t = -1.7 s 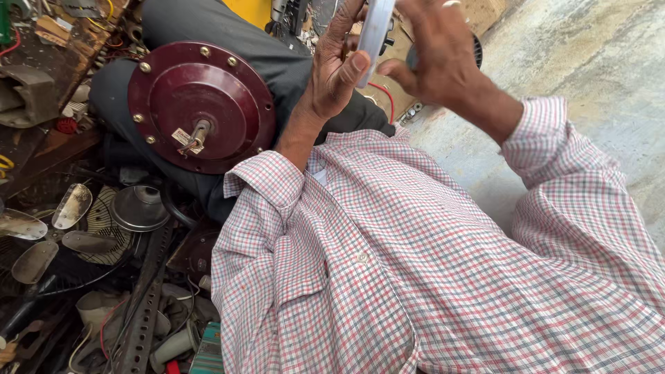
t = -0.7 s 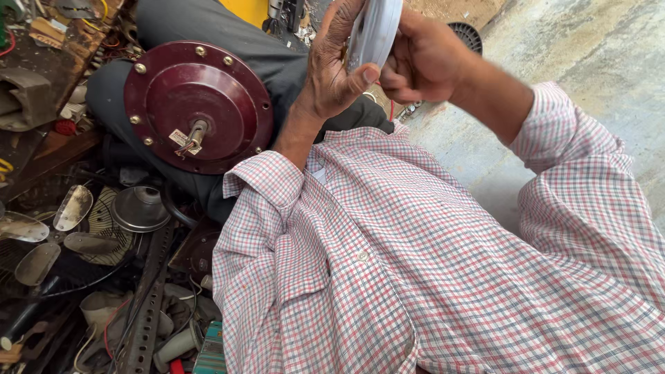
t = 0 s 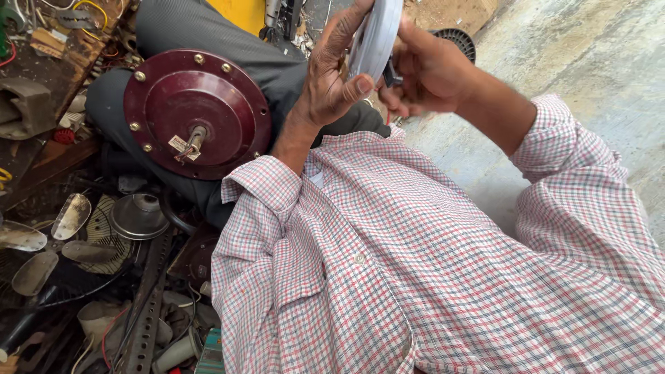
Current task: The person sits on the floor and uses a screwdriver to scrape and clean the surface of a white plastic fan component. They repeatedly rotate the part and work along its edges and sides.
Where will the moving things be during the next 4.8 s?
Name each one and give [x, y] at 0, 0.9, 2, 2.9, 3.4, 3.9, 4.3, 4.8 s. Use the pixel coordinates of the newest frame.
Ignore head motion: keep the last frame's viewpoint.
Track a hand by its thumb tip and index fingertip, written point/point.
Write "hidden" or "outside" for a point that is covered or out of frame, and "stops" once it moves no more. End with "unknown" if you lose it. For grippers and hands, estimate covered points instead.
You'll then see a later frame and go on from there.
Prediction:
round grey-white tape reel with black crank: [375, 42] [375, 37] [373, 32] [370, 33] [370, 29] [377, 10] outside [383, 10]
left hand: [369, 90]/outside [366, 80]/outside [369, 81]/outside [357, 70]/outside [361, 68]/outside [375, 42]/outside [370, 27]/outside [365, 38]/outside
right hand: [388, 34]/[384, 44] [389, 49]/[395, 21] [384, 17]/[374, 55] [369, 67]/[378, 7] [404, 31]/[411, 69] [425, 220]/[404, 189] [354, 68]/[348, 52] [402, 143]/[393, 108]

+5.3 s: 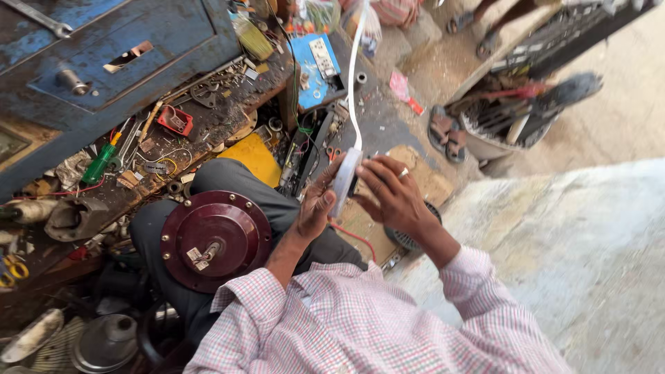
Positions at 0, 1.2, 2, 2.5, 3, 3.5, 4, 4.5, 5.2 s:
round grey-white tape reel with black crank: [344, 182] [345, 198] [353, 202] [351, 198] [352, 201] [343, 200] stops
left hand: [329, 196]/[340, 157] [334, 233]/[340, 171] [341, 233]/[352, 174] [339, 232]/[348, 171] [341, 234]/[351, 175] [330, 224]/[340, 172] [325, 211]/[337, 172] [329, 218]/[342, 175] [324, 210]/[340, 172]
right hand: [348, 195]/[354, 164] [353, 199]/[351, 199] [355, 200]/[345, 197] [350, 213]/[353, 195] [351, 222]/[362, 189] [351, 219]/[362, 187] [342, 206]/[353, 186] [345, 226]/[365, 188] [354, 220]/[367, 180]

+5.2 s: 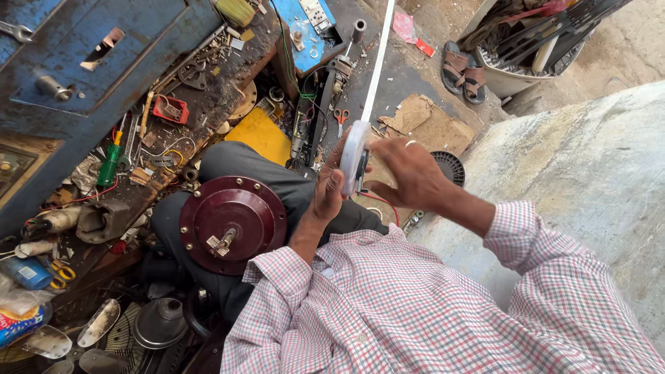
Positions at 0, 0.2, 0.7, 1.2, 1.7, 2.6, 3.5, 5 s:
round grey-white tape reel with black crank: [353, 158] [362, 159] [354, 154] [370, 165] [361, 161] [364, 159] [368, 162] [368, 137]
left hand: [338, 177]/[350, 133] [349, 183]/[359, 134] [339, 176]/[350, 126] [357, 191]/[365, 137] [343, 177]/[357, 135] [349, 185]/[356, 134] [361, 190]/[360, 134] [359, 148]/[357, 105]
right hand: [371, 181]/[379, 138] [364, 183]/[371, 148] [375, 166]/[385, 141] [378, 158]/[369, 172] [358, 189]/[368, 148] [389, 147]/[382, 160] [378, 160]/[372, 195] [368, 153]/[370, 163]

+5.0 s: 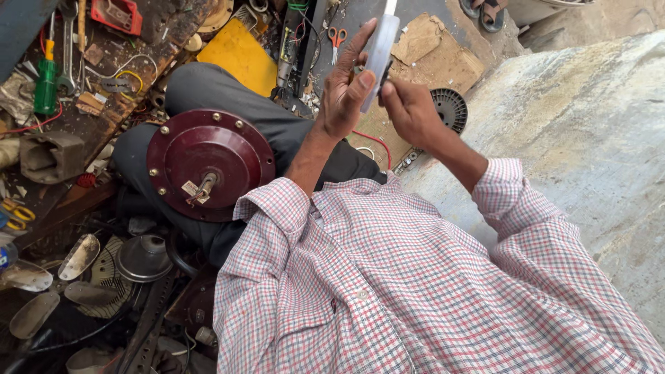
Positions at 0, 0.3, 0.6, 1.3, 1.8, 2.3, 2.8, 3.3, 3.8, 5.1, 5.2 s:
round grey-white tape reel with black crank: [379, 61] [380, 63] [381, 62] [398, 82] [379, 71] [375, 71] [381, 76] [386, 77] [388, 84] [375, 76] [379, 77]
left hand: [371, 75]/[371, 16] [372, 68]/[379, 21] [370, 60]/[384, 24] [401, 112]/[394, 37] [373, 90]/[369, 26] [369, 92]/[373, 32] [375, 90]/[376, 36] [377, 94]/[383, 39] [376, 110]/[387, 48] [368, 88]/[375, 36] [371, 89]/[378, 37]
right hand: [377, 82]/[377, 94] [375, 115]/[391, 120] [386, 87]/[400, 99] [421, 22]/[397, 43] [393, 77]/[395, 82] [391, 72]/[386, 53] [377, 106]/[386, 100] [397, 86]/[381, 123] [407, 79]/[391, 128] [369, 127]/[378, 125] [377, 119]/[386, 123]

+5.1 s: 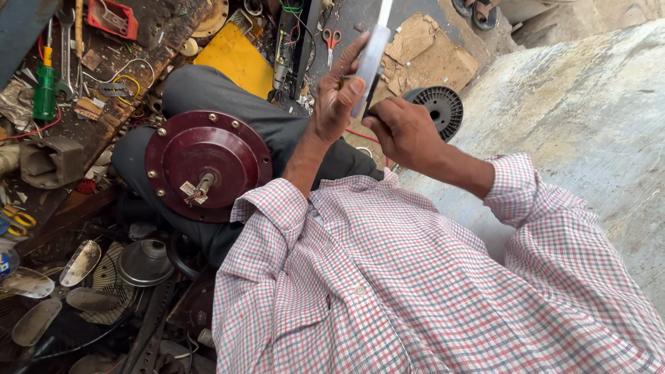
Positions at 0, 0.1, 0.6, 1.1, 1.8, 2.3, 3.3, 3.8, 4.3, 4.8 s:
left hand: [362, 81]/[367, 30] [366, 82]/[370, 31] [362, 87]/[367, 33] [367, 84]/[375, 36] [360, 79]/[367, 34] [352, 85]/[358, 35] [355, 81]/[359, 31] [353, 86]/[355, 33] [359, 80]/[363, 31] [352, 86]/[354, 33]
right hand: [365, 120]/[374, 118] [372, 112]/[381, 116] [390, 51]/[392, 68] [393, 82]/[398, 99] [373, 103]/[382, 116] [382, 32]/[382, 58] [363, 102]/[369, 117] [379, 32]/[382, 54] [396, 35]/[401, 57] [379, 30]/[381, 57]

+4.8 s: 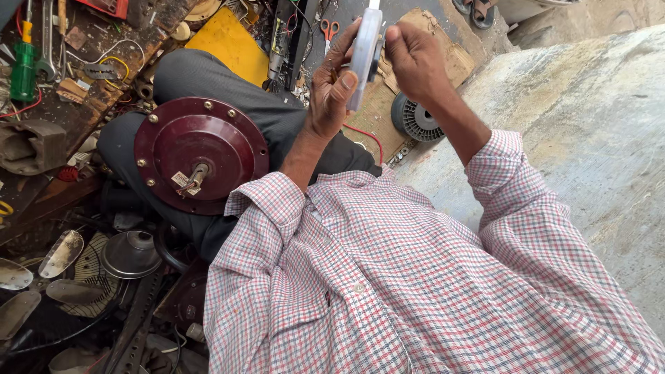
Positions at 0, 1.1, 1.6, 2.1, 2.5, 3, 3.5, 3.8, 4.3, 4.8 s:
round grey-white tape reel with black crank: [364, 58] [364, 61] [365, 57] [374, 64] [367, 71] [374, 88] [367, 88] [354, 74] [364, 80] [365, 76]
left hand: [354, 77]/[357, 23] [350, 68]/[361, 25] [352, 67]/[360, 19] [364, 90]/[365, 28] [357, 96]/[356, 36] [366, 134]/[362, 59] [348, 119]/[354, 57] [346, 101]/[345, 44] [355, 106]/[355, 45] [356, 97]/[355, 42]
right hand: [383, 20]/[384, 49] [367, 108]/[380, 118] [368, 94]/[382, 71] [389, 72]/[379, 68] [371, 107]/[382, 61] [394, 85]/[381, 115] [392, 69]/[392, 43] [364, 124]/[366, 115] [389, 39]/[397, 55] [371, 124]/[385, 128]

